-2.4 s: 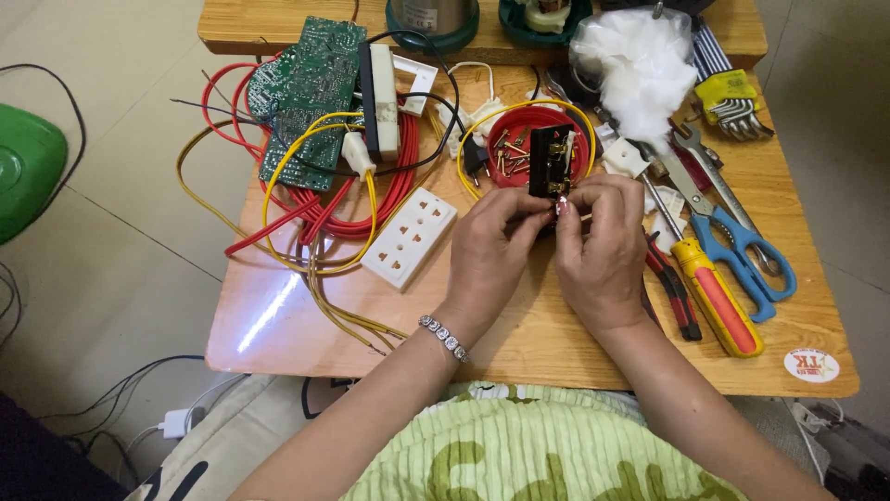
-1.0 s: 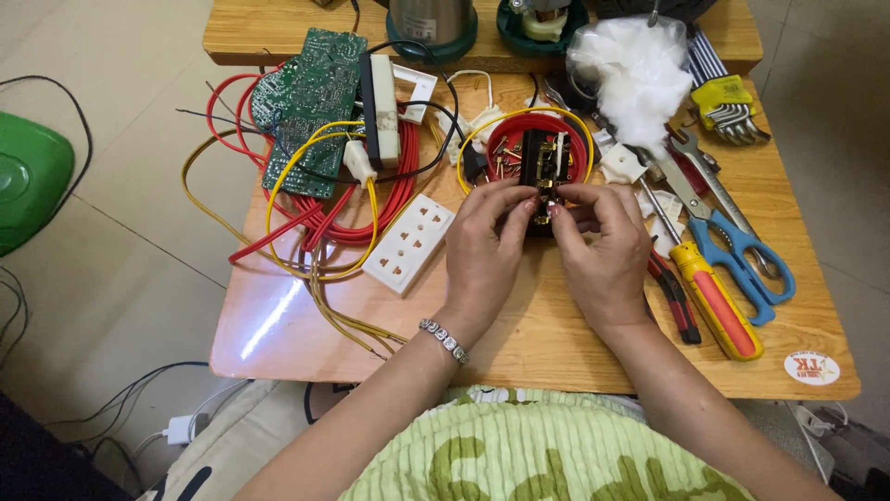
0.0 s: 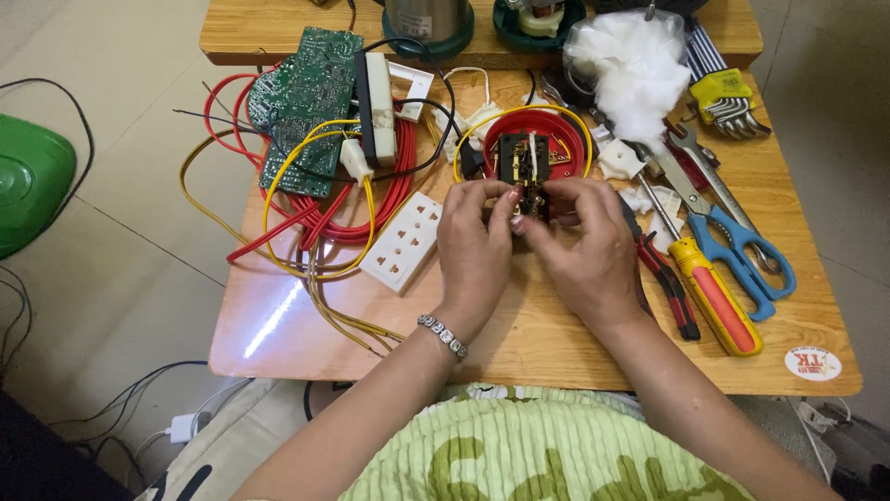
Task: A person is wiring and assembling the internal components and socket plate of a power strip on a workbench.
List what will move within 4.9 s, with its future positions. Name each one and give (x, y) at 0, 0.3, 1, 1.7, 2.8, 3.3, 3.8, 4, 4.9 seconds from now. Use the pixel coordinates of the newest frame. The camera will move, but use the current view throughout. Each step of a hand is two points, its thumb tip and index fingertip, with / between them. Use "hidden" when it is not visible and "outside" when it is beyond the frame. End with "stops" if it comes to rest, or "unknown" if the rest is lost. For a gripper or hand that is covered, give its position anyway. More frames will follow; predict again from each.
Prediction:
left hand: (511, 193)/(509, 192) (504, 189)/(504, 191) (499, 186)/(499, 188) (500, 185)/(500, 188) (512, 193)/(508, 189) (507, 189)/(505, 189) (516, 182)/(475, 145) (528, 175)/(488, 146) (506, 187)/(470, 148)
right hand: (524, 220)/(550, 184) (515, 221)/(554, 175) (511, 244)/(539, 164) (502, 239)/(525, 166) (513, 242)/(540, 159) (516, 244)/(541, 167) (523, 237)/(556, 156) (525, 234)/(561, 154) (513, 242)/(547, 156)

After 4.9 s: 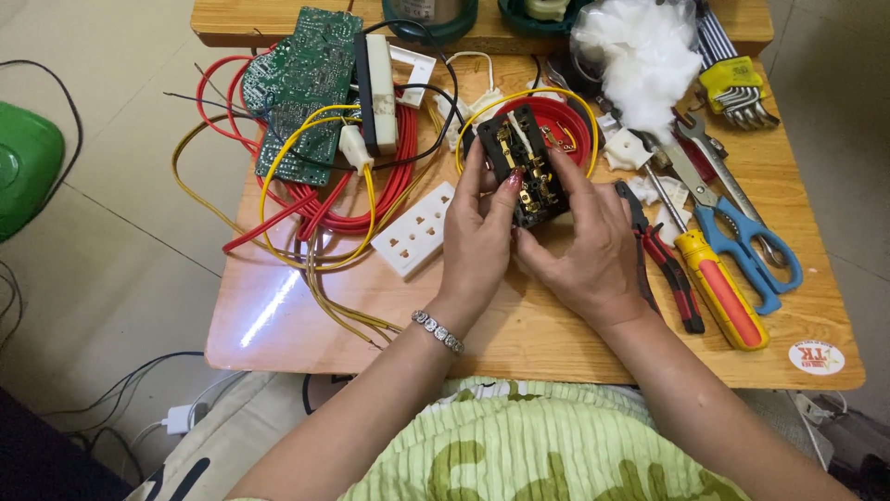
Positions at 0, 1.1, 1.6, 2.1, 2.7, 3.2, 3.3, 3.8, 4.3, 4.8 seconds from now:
black power strip base with brass contacts: (523, 166) (527, 164) (528, 163) (525, 166) (495, 160) (499, 161) (500, 162) (503, 160) (504, 160) (521, 161)
thin orange screwdriver: hidden hidden hidden hidden (548, 216) (548, 216) (548, 216) (580, 219) (574, 218) (590, 220)
left hand: (513, 178)/(475, 137) (511, 179)/(480, 135) (515, 181)/(484, 132) (507, 184)/(479, 136) (483, 179)/(446, 135) (486, 177)/(450, 133) (487, 176)/(450, 132) (495, 179)/(458, 132) (493, 183)/(459, 133) (507, 182)/(481, 117)
right hand: (519, 235)/(557, 145) (522, 232)/(558, 145) (523, 232)/(559, 145) (520, 232)/(555, 148) (546, 218)/(568, 196) (510, 240)/(549, 211) (513, 239)/(549, 211) (542, 236)/(569, 217) (556, 271)/(608, 197) (577, 240)/(564, 255)

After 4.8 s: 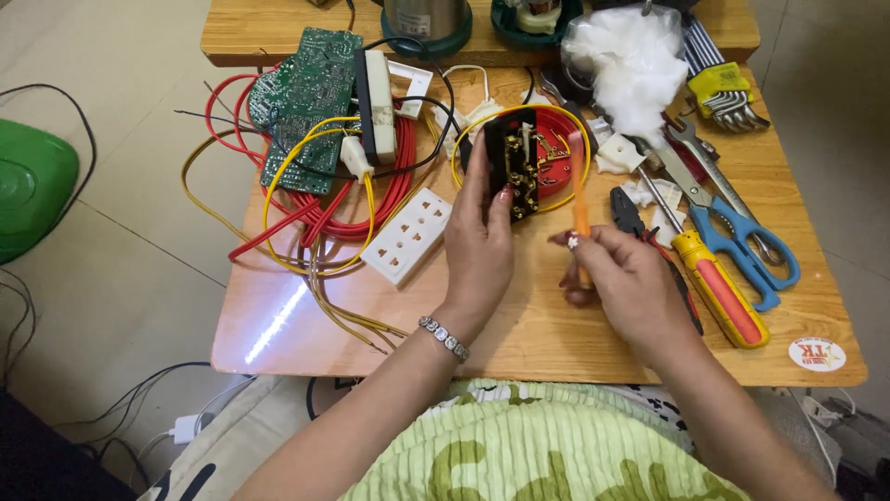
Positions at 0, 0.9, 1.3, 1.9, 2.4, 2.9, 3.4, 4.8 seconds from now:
black power strip base with brass contacts: (512, 164) (511, 160) (519, 162) (530, 162) (520, 163) (513, 162) stops
thin orange screwdriver: (581, 220) (568, 246) (575, 247) (581, 248) (571, 246) (572, 243) (573, 244) (563, 239)
left hand: (499, 185)/(473, 124) (499, 193)/(479, 128) (499, 205)/(491, 139) (505, 205)/(506, 142) (495, 212)/(498, 142) (498, 200)/(500, 175) stops
right hand: (569, 240)/(558, 255) (572, 269)/(569, 241) (578, 271)/(574, 239) (583, 272)/(578, 244) (577, 265)/(572, 233) (580, 264)/(570, 230) (580, 264)/(569, 232) (583, 235)/(573, 256)

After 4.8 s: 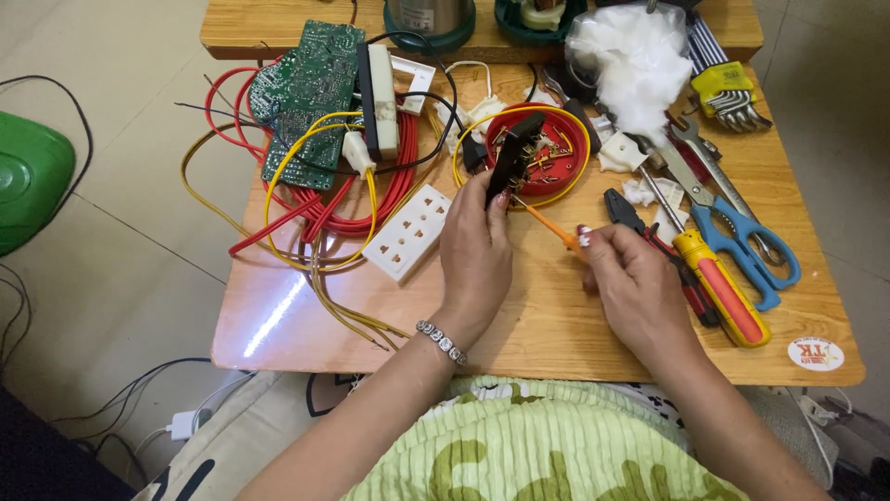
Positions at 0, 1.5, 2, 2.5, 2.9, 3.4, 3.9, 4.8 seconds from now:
right hand: (586, 232)/(576, 253) (580, 242)/(572, 260) (581, 244)/(572, 253) (586, 239)/(571, 243) (574, 250)/(566, 246) (573, 247)/(562, 247) (579, 247)/(564, 246) (572, 242)/(555, 251)

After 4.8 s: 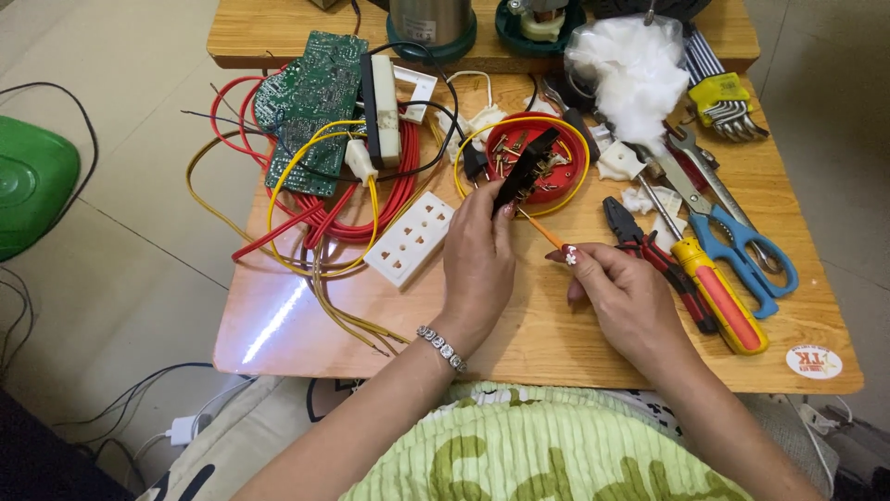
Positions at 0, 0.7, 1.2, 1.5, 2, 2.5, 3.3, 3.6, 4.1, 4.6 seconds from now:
black power strip base with brass contacts: (524, 170) (526, 169) (509, 166) (511, 178) (532, 180) (526, 184) (524, 186) (524, 186) (526, 185) (564, 177)
thin orange screwdriver: (560, 246) (560, 245) (569, 233) (582, 235) hidden hidden hidden hidden hidden (551, 212)
left hand: (503, 209)/(510, 183) (507, 210)/(509, 185) (500, 206)/(493, 180) (487, 195)/(478, 163) (508, 191)/(506, 162) (521, 191)/(504, 168) (509, 190)/(505, 170) (510, 193)/(506, 171) (493, 192)/(498, 173) (506, 193)/(520, 171)
right hand: (571, 249)/(555, 258) (573, 249)/(556, 263) (579, 248)/(565, 254) (572, 265)/(622, 215) (569, 195)/(558, 186) (555, 203)/(553, 187) (537, 207)/(544, 189) (528, 213)/(541, 188) (561, 189)/(548, 190) (585, 175)/(568, 184)

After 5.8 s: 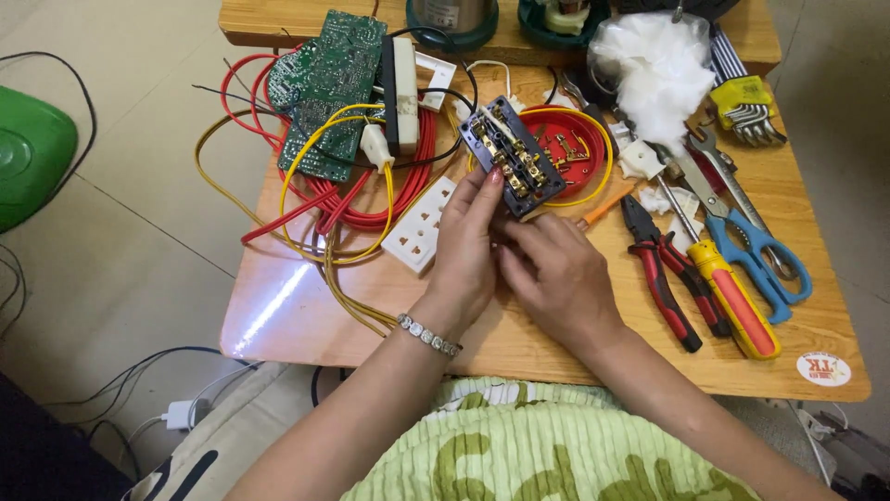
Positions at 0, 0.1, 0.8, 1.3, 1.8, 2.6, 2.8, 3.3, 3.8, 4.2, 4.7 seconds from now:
black power strip base with brass contacts: (512, 157) (509, 152) (466, 121) (486, 137) (469, 140) (545, 173) (543, 177) (543, 178) (532, 181) stops
white socket cover plate: (420, 224) (420, 224) (394, 246) (509, 251) (532, 252) (607, 179) (609, 178) (596, 180) (570, 186) (558, 186) (560, 187)
left hand: (497, 172)/(503, 160) (496, 168)/(499, 153) (454, 133)/(456, 123) (479, 145)/(481, 134) (462, 158)/(461, 144) (542, 195)/(536, 169) (543, 192)/(536, 165) (543, 201)/(523, 166) (542, 209)/(524, 156) (533, 203)/(524, 158) (530, 198)/(525, 158)
right hand: (501, 249)/(502, 231) (493, 255)/(494, 230) (459, 274)/(459, 221) (496, 246)/(513, 235) (507, 270)/(545, 214) (604, 198)/(619, 163) (601, 200)/(622, 164) (584, 213)/(629, 167) (558, 228)/(612, 169) (551, 230)/(601, 171) (552, 228)/(605, 171)

